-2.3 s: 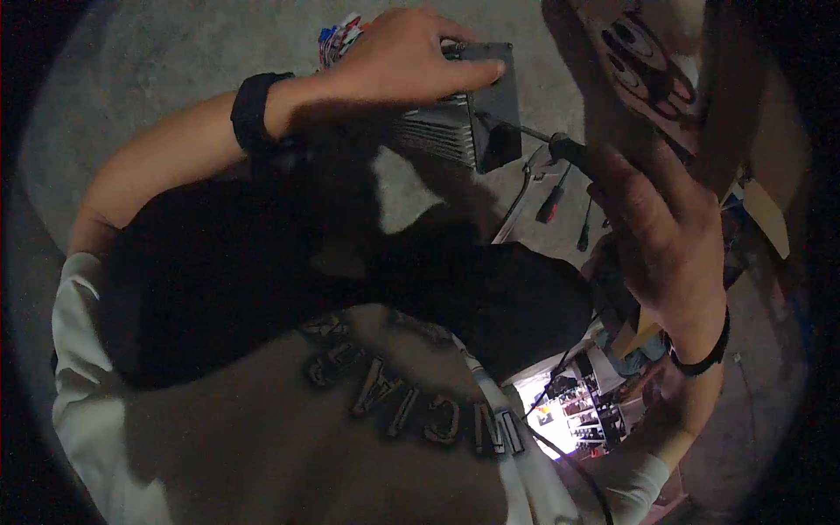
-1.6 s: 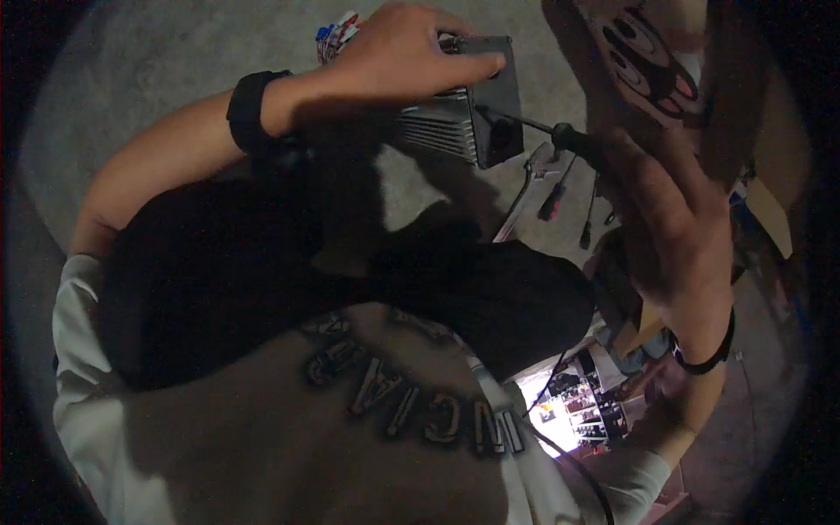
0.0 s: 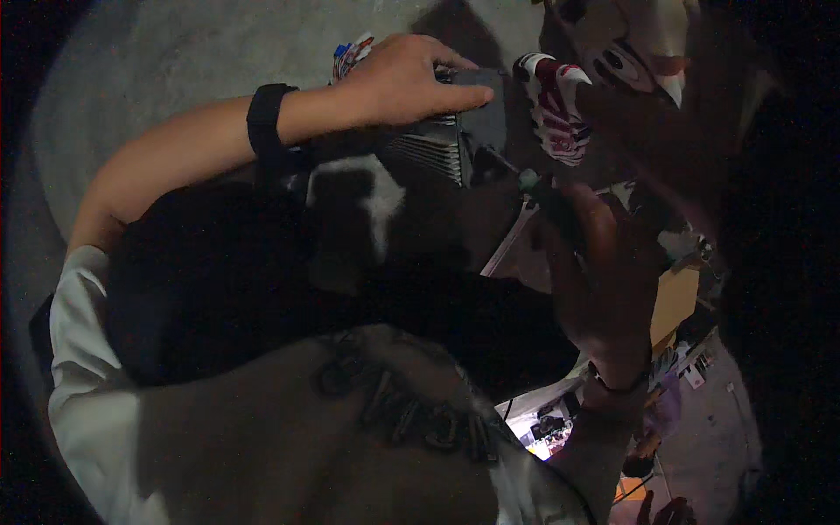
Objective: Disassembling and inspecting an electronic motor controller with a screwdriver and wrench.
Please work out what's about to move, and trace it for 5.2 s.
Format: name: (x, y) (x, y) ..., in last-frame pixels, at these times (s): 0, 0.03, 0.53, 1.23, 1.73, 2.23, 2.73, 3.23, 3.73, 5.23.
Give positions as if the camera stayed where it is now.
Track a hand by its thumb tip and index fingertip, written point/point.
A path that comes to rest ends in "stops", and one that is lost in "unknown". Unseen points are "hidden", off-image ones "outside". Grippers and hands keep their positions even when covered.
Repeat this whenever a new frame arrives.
finned metal motor controller with wires: (440, 127) (442, 126) (438, 130) (448, 129) (443, 131) (444, 131) (445, 131) (451, 131) (433, 111) (408, 81)
green-handled screwdriver: (533, 184) (533, 183) (518, 169) (574, 128) (540, 93) (542, 92) (539, 94) (595, 135) (567, 223) (563, 227)
left hand: (481, 100)/(459, 68) (482, 100)/(460, 66) (479, 105)/(462, 71) (488, 107)/(473, 73) (486, 107)/(466, 74) (487, 108)/(465, 75) (487, 107)/(468, 75) (482, 106)/(473, 75) (450, 78)/(436, 60) (430, 40)/(408, 42)
right hand: (563, 232)/(567, 195) (565, 230)/(570, 192) (556, 213)/(554, 168) (610, 170)/(622, 140) (596, 138)/(587, 96) (599, 136)/(588, 93) (593, 141)/(580, 98) (617, 172)/(622, 143) (569, 233)/(572, 229) (534, 195)/(537, 180)

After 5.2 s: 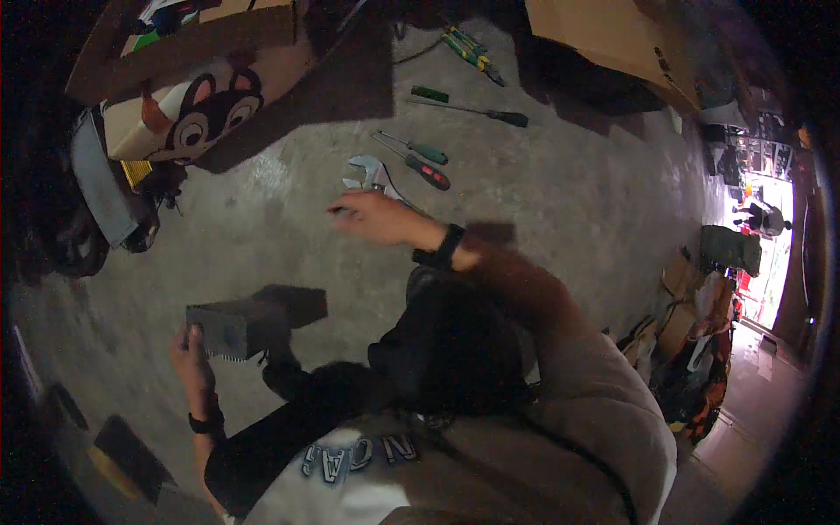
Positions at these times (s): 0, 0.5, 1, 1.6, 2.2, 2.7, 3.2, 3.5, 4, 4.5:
finned metal motor controller with wires: (226, 331) (238, 311) (236, 310) (257, 289) (266, 288) (267, 285) (275, 279) stops
left hand: (193, 325)/(202, 324) (207, 307)/(212, 303) (194, 304)/(209, 305) (261, 328)/(234, 306) (258, 330)/(242, 312) (203, 325)/(204, 304) (226, 316)/(229, 302) (213, 331)/(206, 315) (153, 357)/(157, 335) (139, 307)/(152, 302)
right hand: (335, 228)/(332, 208) (278, 347)/(239, 269) (258, 332)/(236, 262) (270, 271)/(265, 233) (288, 248)/(286, 230) (288, 239)/(291, 229) (295, 231)/(298, 228) (291, 232)/(298, 227) (344, 205)/(344, 189) (439, 185)/(445, 170)

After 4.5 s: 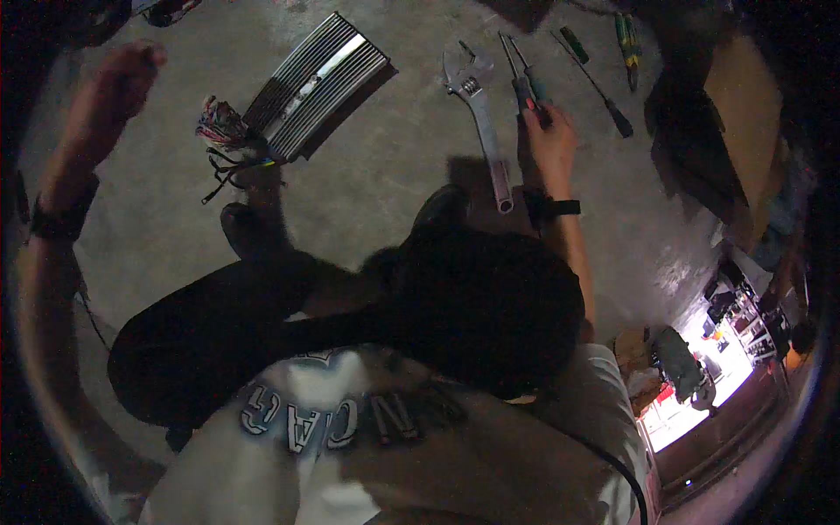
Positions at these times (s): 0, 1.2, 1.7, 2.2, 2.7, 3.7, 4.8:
red and black screwdriver: (522, 89) (440, 12) (369, 44) (322, 56) (313, 62) (296, 69) (285, 69)
left hand: (138, 59)/(156, 61) (80, 146)/(85, 127) (306, 64)/(309, 51) (323, 83)/(328, 64) (331, 81)/(337, 67) (342, 80)/(344, 66) (342, 81)/(345, 66)
right hand: (529, 112)/(541, 104) (489, 14)/outside (363, 43)/(374, 17) (315, 54)/(325, 26) (315, 63)/(301, 40) (280, 80)/(289, 65) (283, 79)/(275, 59)

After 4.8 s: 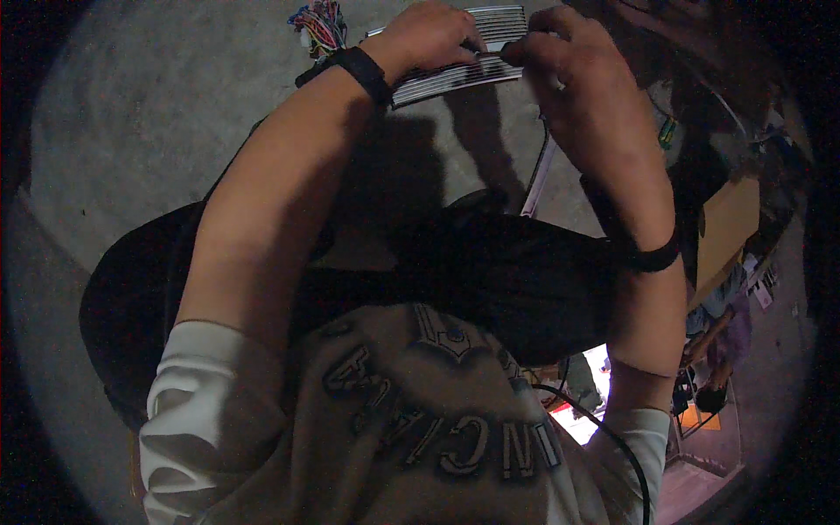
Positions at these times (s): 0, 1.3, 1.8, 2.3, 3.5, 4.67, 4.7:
green-handled screwdriver: (613, 145) (613, 145) (613, 145) (613, 145) (611, 99) (544, 80) (541, 78)
red and black screwdriver: (517, 54) (576, 106) (667, 122) (618, 181) (597, 197) stops
left hand: (469, 61)/(474, 47) (483, 70)/(482, 52) (471, 54)/(469, 42) (464, 53)/(464, 41) (464, 56)/(462, 41) stops
right hand: (533, 75)/(531, 45) (589, 112)/(580, 79) (636, 103)/(636, 68) (602, 190)/(609, 181) (638, 138)/(648, 122) (582, 115)/(585, 86) (582, 115)/(584, 85)

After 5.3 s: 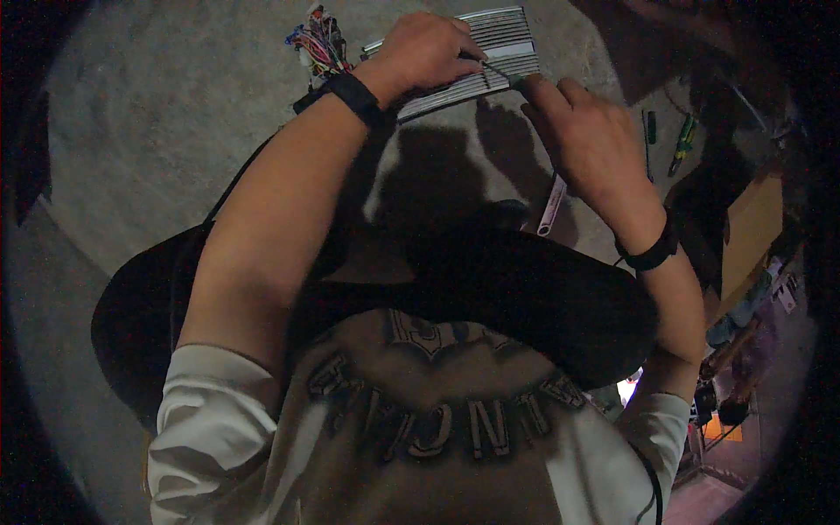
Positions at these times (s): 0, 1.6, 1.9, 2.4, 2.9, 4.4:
right hand: (546, 115)/(542, 95) (536, 105)/(548, 93) (538, 118)/(534, 95) (532, 93)/(549, 84) (534, 107)/(540, 99) (540, 89)/(536, 76)

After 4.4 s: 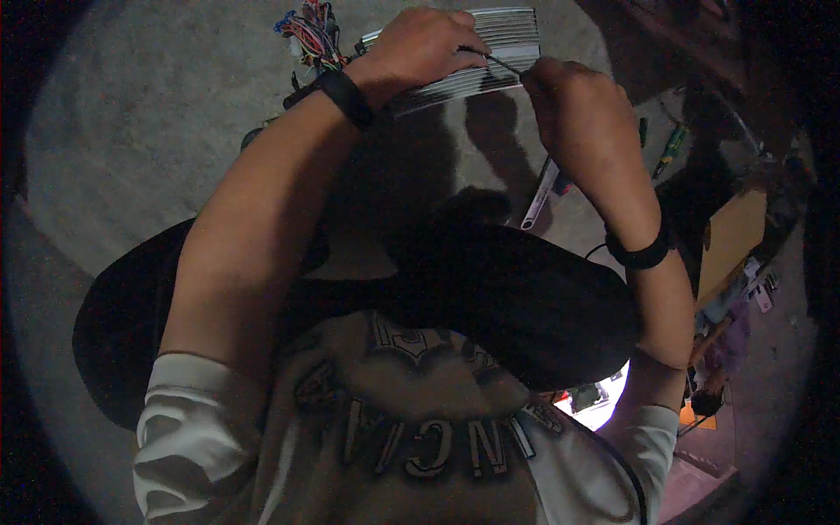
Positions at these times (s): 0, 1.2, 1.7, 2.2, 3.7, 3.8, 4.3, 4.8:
green-handled screwdriver: (528, 79) (560, 44) (554, 48) (562, 54) (563, 59) (568, 61) (596, 62) (604, 66)
bunch of small metal screws: hidden (477, 42) (492, 43) (511, 43) (536, 46) (538, 48) (547, 47) (552, 55)
left hand: (483, 64)/(481, 49) (500, 15)/(475, 34) (523, 29)/(505, 40) (512, 12)/(522, 36) outside/(571, 26) outside/(574, 26) (553, 25)/(566, 27) (551, 33)/(557, 41)
right hand: (544, 95)/(541, 81) (538, 51)/(530, 53) (525, 57)/(529, 61) (538, 54)/(530, 62) (543, 67)/(546, 52) (543, 67)/(546, 50) (566, 57)/(558, 53) (582, 56)/(568, 55)

